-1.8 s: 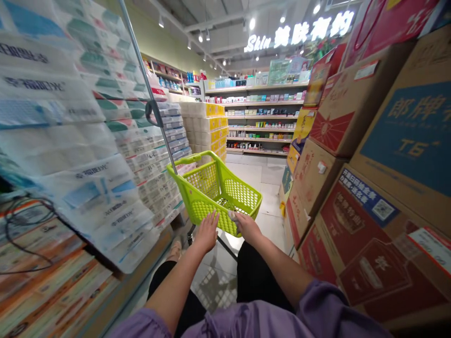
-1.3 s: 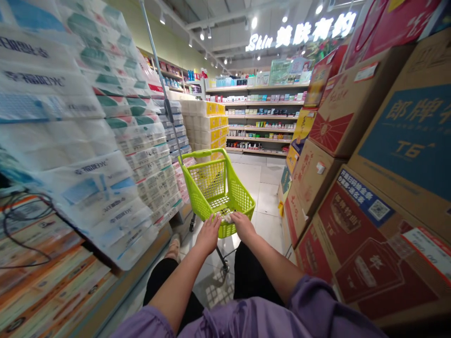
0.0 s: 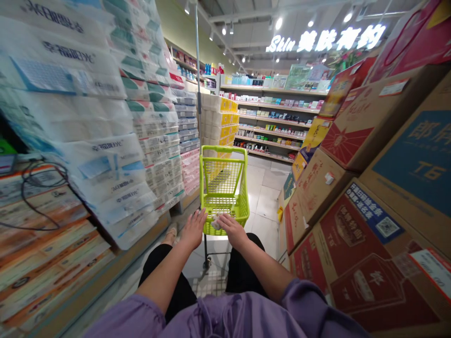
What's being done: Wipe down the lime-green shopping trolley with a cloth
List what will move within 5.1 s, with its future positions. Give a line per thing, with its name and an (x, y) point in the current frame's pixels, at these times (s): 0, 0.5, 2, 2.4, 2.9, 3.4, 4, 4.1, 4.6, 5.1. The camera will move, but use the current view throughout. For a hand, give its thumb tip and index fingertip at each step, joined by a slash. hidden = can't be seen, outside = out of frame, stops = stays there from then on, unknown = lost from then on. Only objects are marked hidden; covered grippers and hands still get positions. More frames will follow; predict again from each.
lime-green shopping trolley: (223, 194) (222, 194) (215, 200) (211, 214) (211, 221) (211, 221) (209, 205) stops
small whitish cloth: (216, 223) (208, 230) (217, 235) (229, 245) (238, 230) (235, 202) (223, 163) (220, 167) stops
left hand: (196, 228)/(206, 214) (194, 232)/(206, 216) (186, 237)/(197, 227) (178, 257)/(190, 253) (182, 227)/(184, 209) (179, 231)/(186, 211) (196, 180)/(195, 169) (197, 175)/(194, 166) (198, 177)/(197, 170) (199, 178)/(197, 170)
right hand: (225, 228)/(218, 222) (211, 235)/(204, 233) (225, 237)/(213, 232) (236, 244)/(225, 241) (248, 232)/(239, 226) (240, 203)/(233, 198) (226, 166)/(223, 162) (223, 168)/(221, 167) stops

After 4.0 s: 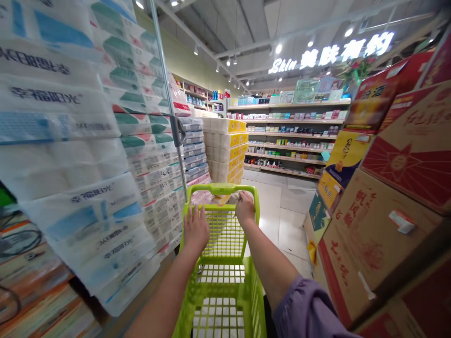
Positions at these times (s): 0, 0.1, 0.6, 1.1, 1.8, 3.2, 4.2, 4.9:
lime-green shopping trolley: (222, 261) (222, 259) (222, 256) (221, 253) (214, 256) stops
small whitish cloth: (237, 196) (233, 201) (234, 205) (233, 203) (218, 206) (251, 195) (235, 202) (234, 204)
right hand: (241, 200)/(236, 195) (237, 203)/(234, 200) (236, 204)/(234, 206) (235, 203)/(234, 203) (220, 207)/(219, 204) (244, 205)/(241, 197) (234, 208)/(228, 202) (236, 204)/(234, 198)

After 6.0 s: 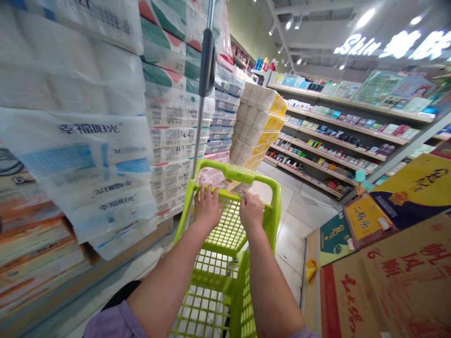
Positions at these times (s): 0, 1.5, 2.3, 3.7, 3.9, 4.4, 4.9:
small whitish cloth: (247, 193) (252, 199) (276, 202) (260, 196) (254, 199) (248, 190) (272, 206)
right hand: (248, 199)/(245, 192) (242, 201)/(237, 191) (265, 206)/(261, 196) (249, 204)/(249, 191) (242, 206)/(237, 191) (255, 203)/(246, 191) (258, 208)/(255, 194)

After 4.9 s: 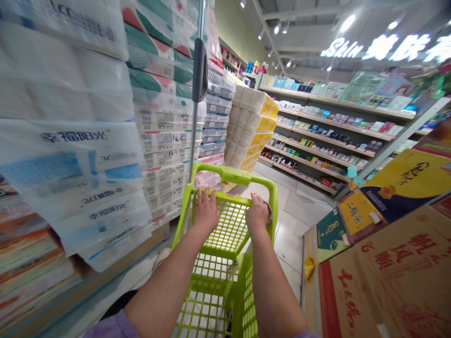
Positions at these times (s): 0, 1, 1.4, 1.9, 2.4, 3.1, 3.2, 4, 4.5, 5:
small whitish cloth: (266, 207) (250, 199) (253, 200) (252, 201) (271, 188) (251, 195) (257, 197) (252, 195) stops
right hand: (253, 209)/(250, 195) (238, 207)/(232, 194) (238, 207)/(232, 193) (241, 208)/(234, 194) (263, 204)/(261, 189) (249, 206)/(245, 192) (251, 206)/(249, 193) (245, 207)/(241, 193) stops

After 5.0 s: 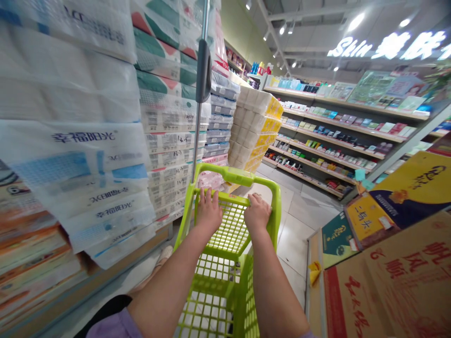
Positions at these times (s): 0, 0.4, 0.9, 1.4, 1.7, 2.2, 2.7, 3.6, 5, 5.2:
small whitish cloth: (256, 197) (251, 196) (258, 198) (276, 204) (251, 202) (233, 195) (229, 203) (200, 189) (225, 195) (222, 193)
left hand: (219, 206)/(216, 192) (219, 207)/(216, 192) (219, 206)/(216, 192) (220, 206)/(217, 192) (219, 206)/(216, 192) (219, 206)/(216, 191) (223, 210)/(234, 195) (202, 204)/(203, 187) (219, 206)/(220, 192) (217, 204)/(219, 193)
right hand: (249, 208)/(245, 195) (248, 208)/(242, 196) (254, 208)/(249, 196) (260, 206)/(258, 195) (238, 206)/(232, 193) (241, 210)/(240, 195) (227, 205)/(223, 197) (236, 199)/(236, 196) stops

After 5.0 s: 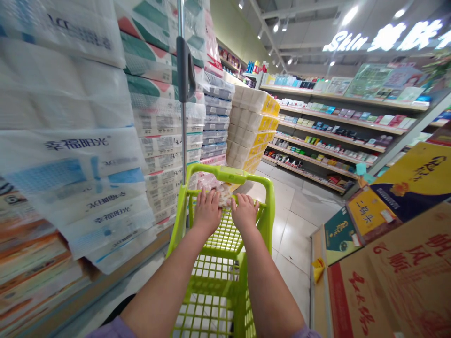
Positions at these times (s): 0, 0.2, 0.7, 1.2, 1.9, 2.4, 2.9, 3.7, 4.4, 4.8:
small whitish cloth: (223, 195) (219, 193) (189, 186) (217, 192) (218, 195) (207, 191) (203, 190) (222, 195) (211, 193) (213, 193)
left hand: (217, 207)/(217, 193) (215, 204)/(216, 194) (195, 200)/(193, 184) (210, 202)/(217, 194) (212, 205)/(219, 195) (208, 204)/(213, 192) (209, 203)/(213, 193) (219, 206)/(224, 196) (213, 204)/(214, 193) (215, 204)/(217, 194)

